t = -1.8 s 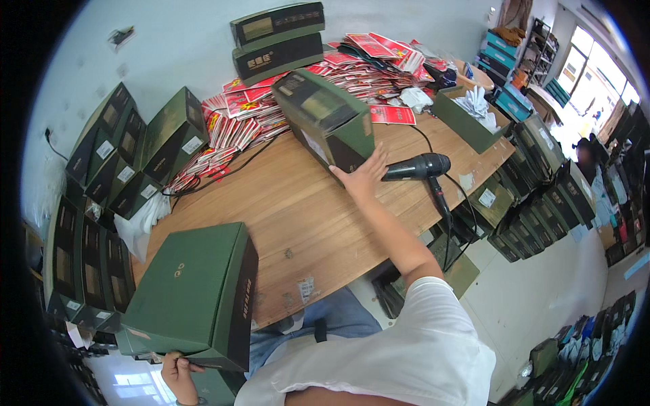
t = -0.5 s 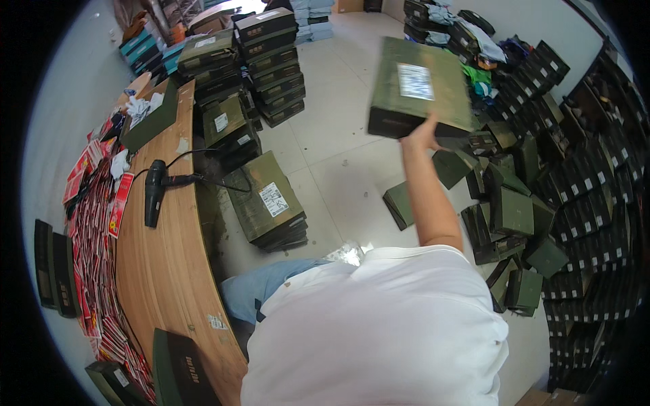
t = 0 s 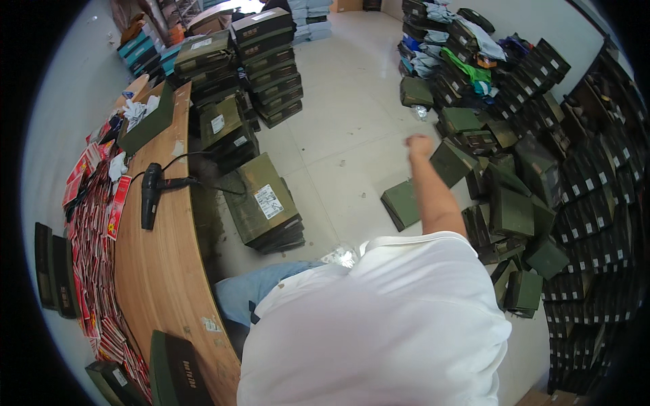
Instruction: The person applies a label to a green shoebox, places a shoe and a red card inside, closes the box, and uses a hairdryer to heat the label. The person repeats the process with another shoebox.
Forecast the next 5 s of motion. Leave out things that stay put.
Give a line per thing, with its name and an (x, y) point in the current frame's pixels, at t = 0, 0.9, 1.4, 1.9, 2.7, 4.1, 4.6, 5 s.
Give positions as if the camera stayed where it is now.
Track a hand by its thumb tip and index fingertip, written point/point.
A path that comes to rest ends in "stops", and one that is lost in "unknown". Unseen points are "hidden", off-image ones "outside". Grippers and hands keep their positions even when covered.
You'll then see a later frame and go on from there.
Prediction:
green shoebox without shipping label: (179, 371) (143, 356) (177, 323) (186, 336) (193, 379) (204, 384) (190, 390) (195, 385)
left hand: outside (141, 350)/(136, 356) outside (216, 399)/(214, 387) outside outside outside (301, 404)/outside
right hand: (408, 134)/(407, 136) (163, 337)/(168, 349) (195, 271)/(197, 277) (193, 268)/(196, 277) (164, 312)/(154, 306) (177, 370)/(165, 371) (150, 332)/(153, 329) (180, 267)/(178, 266)

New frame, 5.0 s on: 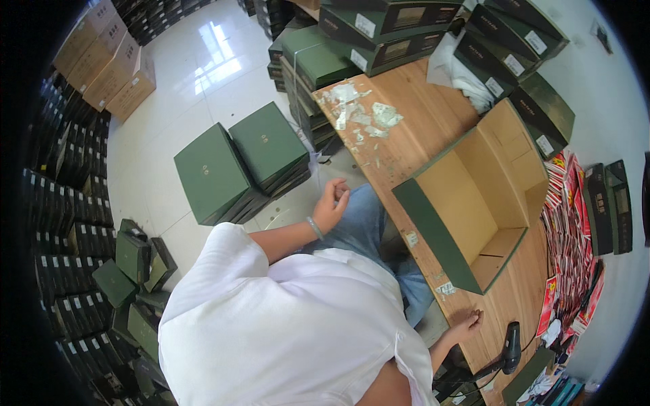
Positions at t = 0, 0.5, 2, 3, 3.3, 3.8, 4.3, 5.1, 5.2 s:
green shoebox without shipping label: (467, 208) (467, 208) (472, 194) (444, 155) (444, 155) (466, 164) (470, 158) stops
green shoebox with marked shipping label: (442, 386) (442, 386) (404, 361) (381, 405) (465, 373) (494, 289) (515, 296) stops
left hand: (345, 193)/(341, 182) (315, 177)/(314, 176) (425, 206)/(445, 192) (382, 155)/(382, 148) (385, 162)/(387, 155) (440, 190)/(465, 179) (502, 236)/(503, 214) (482, 254)/(502, 239) (479, 255)/(500, 239)
right hand: (478, 314)/(482, 308) (456, 313)/(462, 311) (373, 350)/(375, 340) outside outside/(415, 403) (493, 351)/(503, 363) (473, 330)/(482, 335) (473, 360)/(485, 362) (474, 363)/(488, 361)

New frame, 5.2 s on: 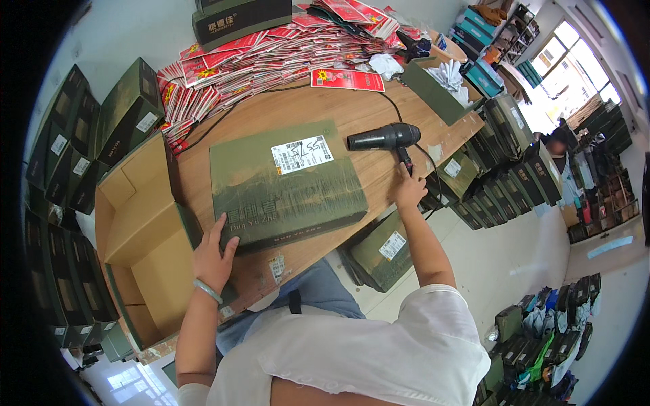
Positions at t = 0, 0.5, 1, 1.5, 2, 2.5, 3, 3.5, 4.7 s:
green shoebox with marked shipping label: (286, 186) (286, 185) (287, 183) (291, 185) (275, 171) (279, 166) (281, 166) (285, 168) (295, 175)
black hair dryer: (392, 138) (377, 103) stops
gray sneaker: hidden hidden hidden hidden (274, 210) (275, 209) (272, 198) (262, 89) (269, 102)
patterned white tissue paper: hidden hidden hidden hidden hidden hidden hidden (318, 212) (312, 125)
left hand: (238, 243)/(221, 214) (236, 242)/(210, 214) (209, 204)/(227, 212) (205, 205)/(225, 209) (203, 221)/(209, 212) (236, 240)/(231, 242) (228, 239)/(228, 243) (233, 242)/(230, 243) (252, 258)/(240, 247)
right hand: (403, 182)/(403, 164) (374, 145)/(378, 135) (370, 202)/(362, 201) (395, 184)/(379, 193) (338, 185)/(337, 167) (318, 222)/(304, 184) (316, 220)/(316, 174) (289, 133)/(312, 86) outside

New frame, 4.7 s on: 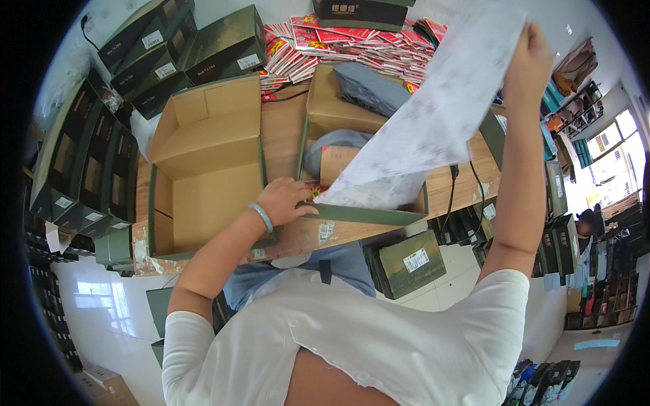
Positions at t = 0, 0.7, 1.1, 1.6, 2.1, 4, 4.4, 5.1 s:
green shoebox with marked shipping label: (364, 162) (373, 150) stops
patterned white tissue paper: (432, 117) (347, 168) (234, 166) (211, 173) (244, 187) (248, 181) (256, 176) (253, 195)
left hand: (313, 211)/(304, 198) (271, 214)/(270, 201) (174, 223)/(172, 219) (172, 237)/(172, 238) (207, 262)/(207, 266) (197, 168)/(202, 151) (242, 247)/(237, 209) (245, 256)/(246, 235)
right hand: (504, 21)/(500, 22) outside (290, 22)/(301, 26) (234, 112)/(240, 82) (271, 126)/(276, 105) (281, 177)/(269, 142) (295, 254)/(269, 220) (306, 254)/(282, 237)

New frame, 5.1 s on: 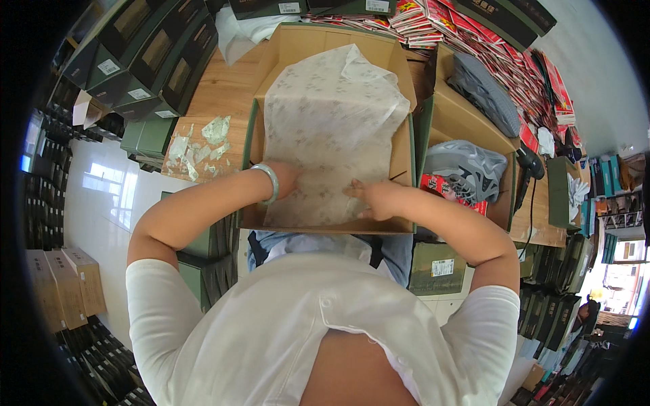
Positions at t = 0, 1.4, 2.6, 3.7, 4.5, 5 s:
patterned white tissue paper: (330, 137) (324, 137) (325, 145) (323, 146) (324, 139) (336, 178)
left hand: (294, 198)/(302, 175) (289, 163)/(309, 124) (305, 180)/(288, 136) (275, 232)/(306, 172) (273, 225)/(307, 175) (356, 252)/(369, 246)
right hand: (362, 219)/(342, 192) (359, 171)/(350, 138) (355, 166)/(354, 144) (374, 224)/(346, 164) (360, 196)/(349, 145) (378, 252)/(405, 231)

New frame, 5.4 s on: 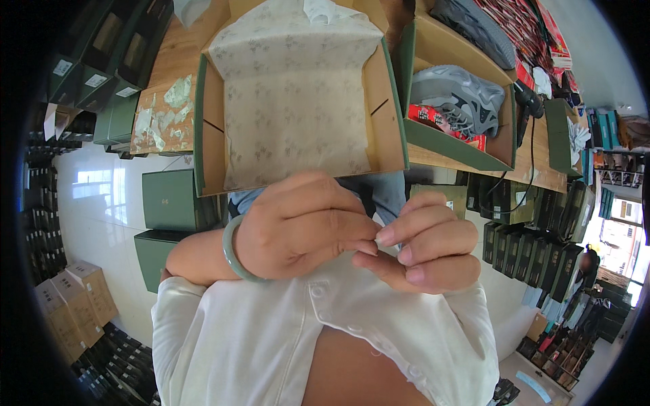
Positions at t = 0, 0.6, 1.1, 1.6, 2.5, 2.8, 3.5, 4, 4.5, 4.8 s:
left hand: (353, 244)/(367, 230) (345, 249)/(361, 236) (340, 244)/(357, 234) (342, 248)/(355, 237) (332, 243)/(347, 234) (336, 244)/(346, 234) (340, 258)/(349, 246) (342, 246)/(344, 237) (346, 249)/(345, 237) (348, 255)/(350, 241)
right hand: (344, 255)/(410, 275) (337, 258)/(398, 295) (343, 267)/(376, 288) (331, 258)/(398, 283) (332, 260)/(390, 278) (336, 263)/(390, 274) (365, 262)/(384, 269) (361, 265)/(378, 261) (353, 256)/(379, 262) (353, 263)/(392, 268)

